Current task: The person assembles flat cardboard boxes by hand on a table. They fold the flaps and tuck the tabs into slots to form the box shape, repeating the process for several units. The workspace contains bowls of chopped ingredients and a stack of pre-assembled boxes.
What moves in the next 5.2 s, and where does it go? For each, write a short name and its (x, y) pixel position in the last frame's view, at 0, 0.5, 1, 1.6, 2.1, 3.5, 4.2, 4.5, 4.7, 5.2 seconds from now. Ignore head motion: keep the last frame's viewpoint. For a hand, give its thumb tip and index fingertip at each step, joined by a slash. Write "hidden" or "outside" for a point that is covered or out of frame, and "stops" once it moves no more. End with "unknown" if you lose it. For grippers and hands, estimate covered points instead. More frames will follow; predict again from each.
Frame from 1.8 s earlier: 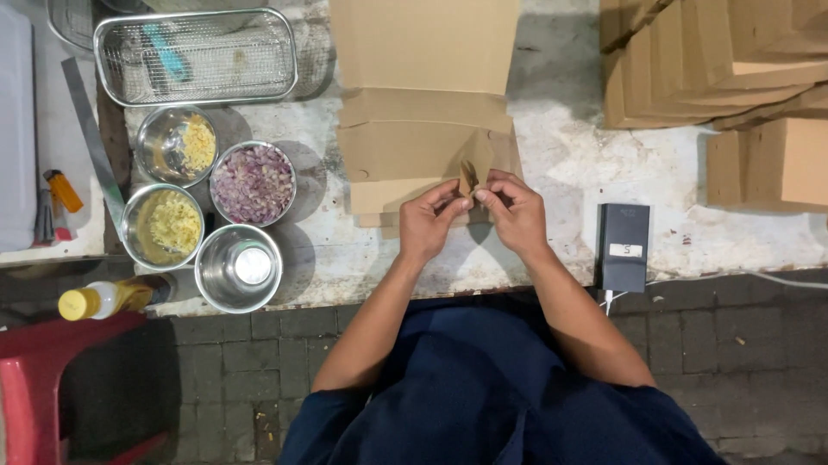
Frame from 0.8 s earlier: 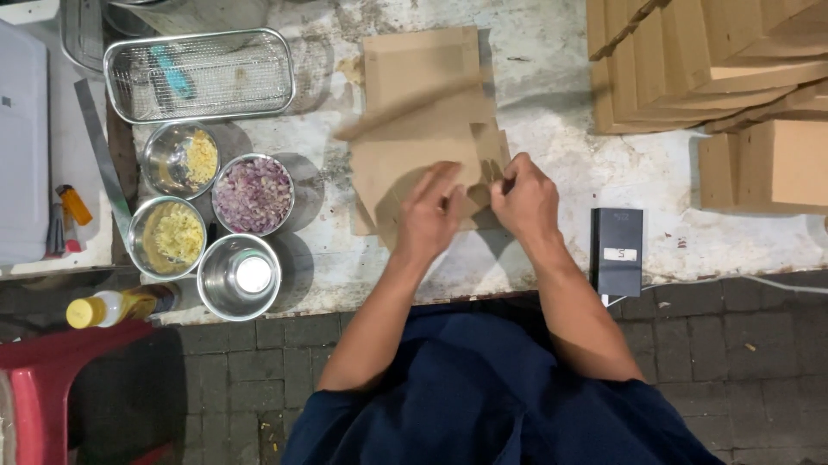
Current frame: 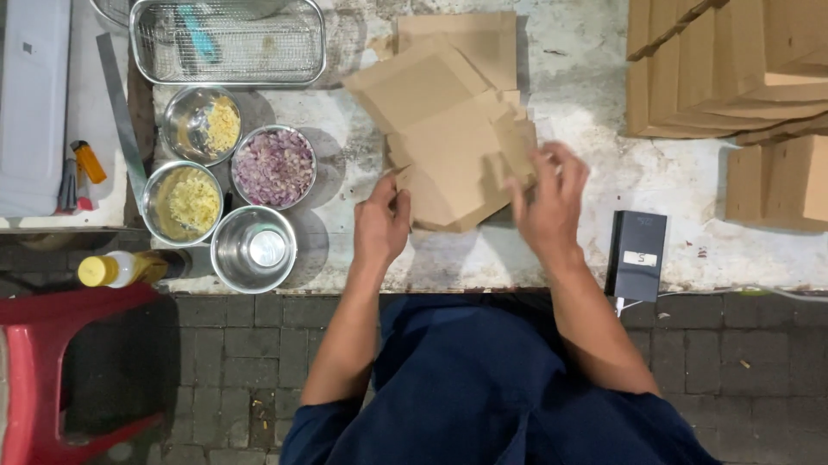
brown cardboard folding box: (440, 139) (492, 115) (521, 119) (522, 123) (507, 137) (445, 199) (437, 187) (435, 182) (491, 177) (502, 165)
left hand: (408, 189)/(401, 175) (449, 211)/(430, 181) (469, 209)/(459, 186) (478, 209)/(470, 201) (434, 198)/(429, 198) (496, 191)/(495, 182) (485, 189)/(488, 181) (492, 195)/(495, 183) (463, 180)/(457, 174) (469, 174)/(426, 141)
right hand: (505, 183)/(520, 162) (476, 207)/(480, 213) (483, 215)/(490, 200) (480, 213)/(472, 197) (536, 191)/(590, 146) (503, 181)/(504, 188) (499, 190)/(500, 184) (484, 191)/(485, 184) (535, 177)/(534, 170) (529, 187)/(544, 176)

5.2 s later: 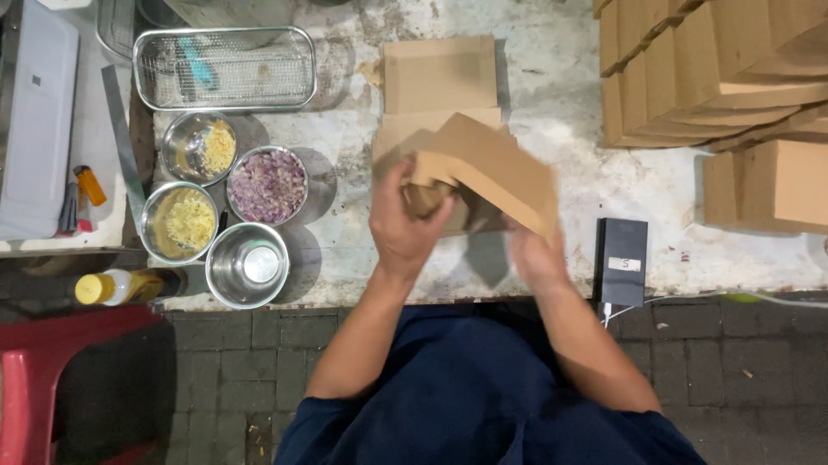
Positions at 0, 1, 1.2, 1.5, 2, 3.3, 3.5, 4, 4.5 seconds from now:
brown cardboard folding box: (485, 178) (518, 204) (517, 212) (519, 215) (524, 197) (481, 182) (452, 177) (439, 182) (439, 182)
left hand: (453, 188)/(411, 157) (484, 203)/(477, 199) (486, 203)/(480, 201) (491, 209)/(492, 200) (477, 205)/(481, 194) (450, 175)/(430, 146) (512, 202)/(490, 190) (474, 209)/(472, 209) (485, 209)/(484, 208)
right hand: (512, 199)/(526, 188) (506, 200)/(497, 198) (506, 198)/(499, 193) (514, 198)/(516, 185) (542, 201)/(564, 180) (535, 194)/(559, 181) (513, 202)/(521, 194) (505, 206)/(503, 202) (497, 210)/(500, 206)

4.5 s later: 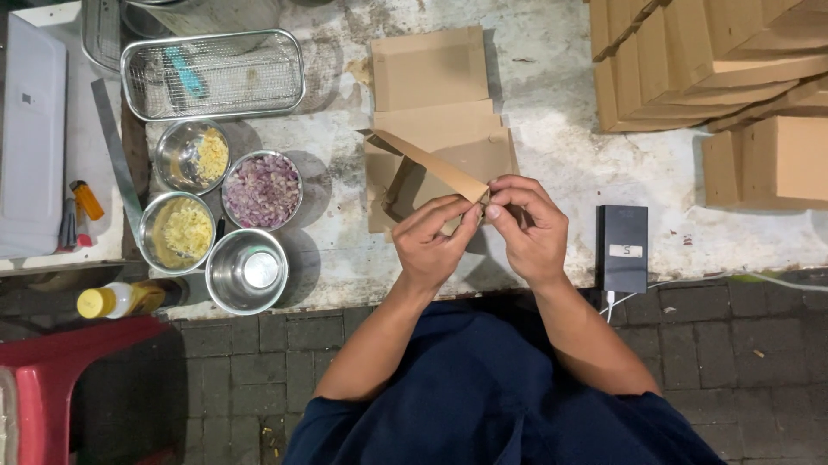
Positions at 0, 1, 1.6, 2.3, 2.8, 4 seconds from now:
brown cardboard folding box: (427, 178) (461, 192) (489, 164) (480, 171) (499, 168) (481, 152)
left hand: (475, 203)/(474, 202) (433, 188)/(422, 182) (466, 194)/(465, 191) (467, 206)/(467, 207) (471, 204)/(471, 208) (450, 196)/(442, 178)
right hand: (488, 203)/(491, 199) (510, 189)/(524, 169) (507, 206)/(507, 188) (489, 206)/(492, 203) (486, 211)/(489, 213) (476, 230)/(478, 191)

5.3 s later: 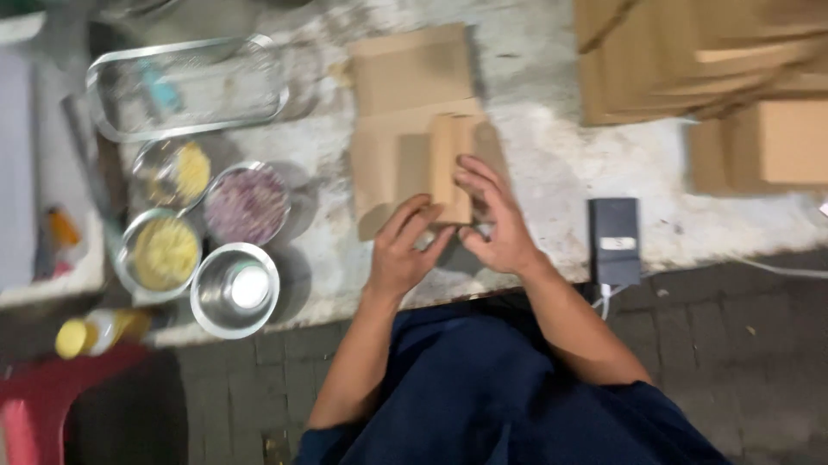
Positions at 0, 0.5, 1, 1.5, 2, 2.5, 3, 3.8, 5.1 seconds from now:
brown cardboard folding box: (457, 168) (657, 166) outside (782, 160) stops
brown cardboard folding box: (411, 123) (411, 123) (411, 123) (415, 147) (420, 153) (426, 143) (402, 140) (406, 143) (421, 153)
left hand: (452, 223)/(442, 206) (523, 250)/(528, 224) (465, 229)/(466, 199) (429, 193)/(436, 198) (442, 238)/(448, 242) (428, 226)/(436, 225) (406, 234)/(412, 236) (436, 223)/(437, 219) (447, 220)/(445, 210)
right hand: (458, 224)/(462, 178) (629, 191)/(681, 165) outside (633, 205)/(636, 195) (483, 174)/(482, 169) (498, 191)/(509, 163) (485, 212)/(502, 179) (464, 213)/(471, 201) (464, 230)/(475, 206)

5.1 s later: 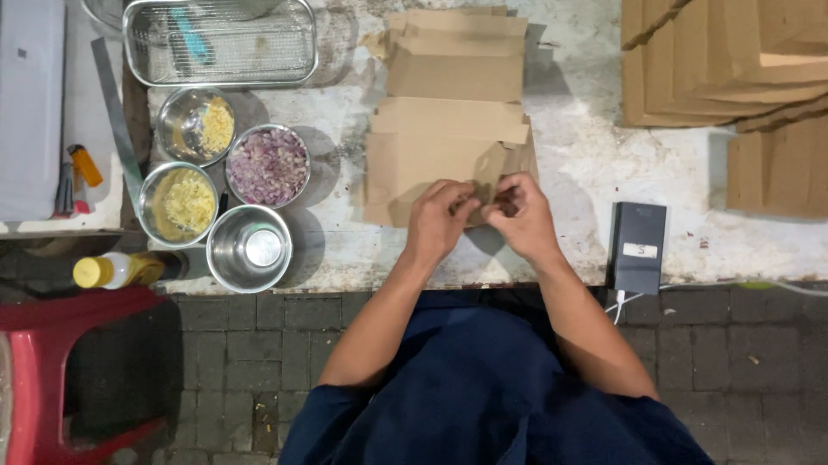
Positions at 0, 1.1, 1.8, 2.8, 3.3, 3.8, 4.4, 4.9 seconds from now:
brown cardboard folding box: (449, 129) (463, 108) (474, 108) (454, 151) (442, 169) (435, 173) (436, 167) (490, 143)
left hand: (470, 199)/(469, 188) (455, 202)/(438, 177) (455, 205)/(453, 191) (437, 168)/(421, 166) (476, 156)/(479, 149) (486, 197)/(488, 190) (475, 191)/(480, 184) (432, 176)/(394, 143)
right hand: (485, 211)/(500, 188) (470, 204)/(471, 195) (466, 211)/(465, 197) (492, 178)/(518, 136) (504, 177)/(508, 184) (498, 180)/(500, 192) (477, 196)/(484, 170) (544, 175)/(540, 159)

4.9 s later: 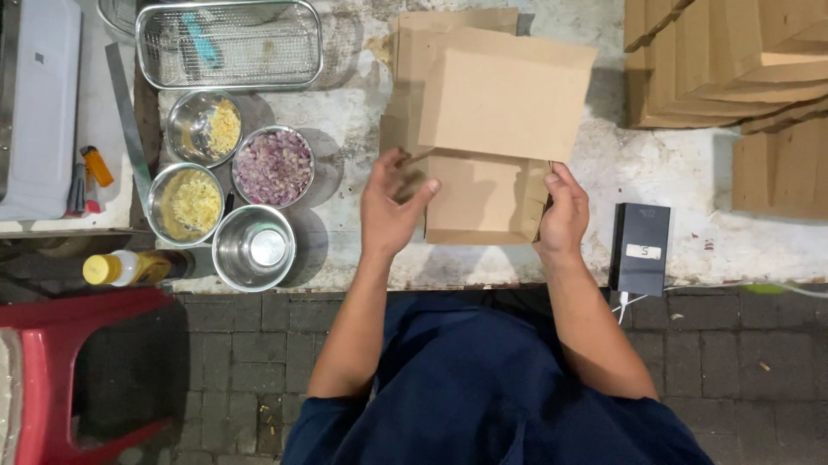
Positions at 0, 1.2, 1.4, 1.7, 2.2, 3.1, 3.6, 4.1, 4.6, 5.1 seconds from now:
brown cardboard folding box: (494, 149) (534, 203) (524, 207) (526, 209) (510, 192) (486, 199) (465, 201) (439, 186) (427, 172) (430, 176)
left hand: (437, 181)/(399, 149) (486, 193)/(485, 195) (483, 195)/(483, 199) (493, 200)/(494, 200) (477, 192)/(479, 180) (450, 173)/(452, 190) (462, 184)/(362, 165) (505, 211)/(475, 209) (475, 199)/(457, 210) (485, 204)/(467, 218)
right hand: (549, 179)/(545, 164) (531, 201)/(507, 182) (523, 199)/(498, 181) (508, 204)/(486, 187) (489, 218)/(496, 191) (549, 178)/(545, 212) (525, 183)/(541, 181) (499, 211)/(506, 203) (499, 204)/(502, 202) (498, 208)/(498, 208)

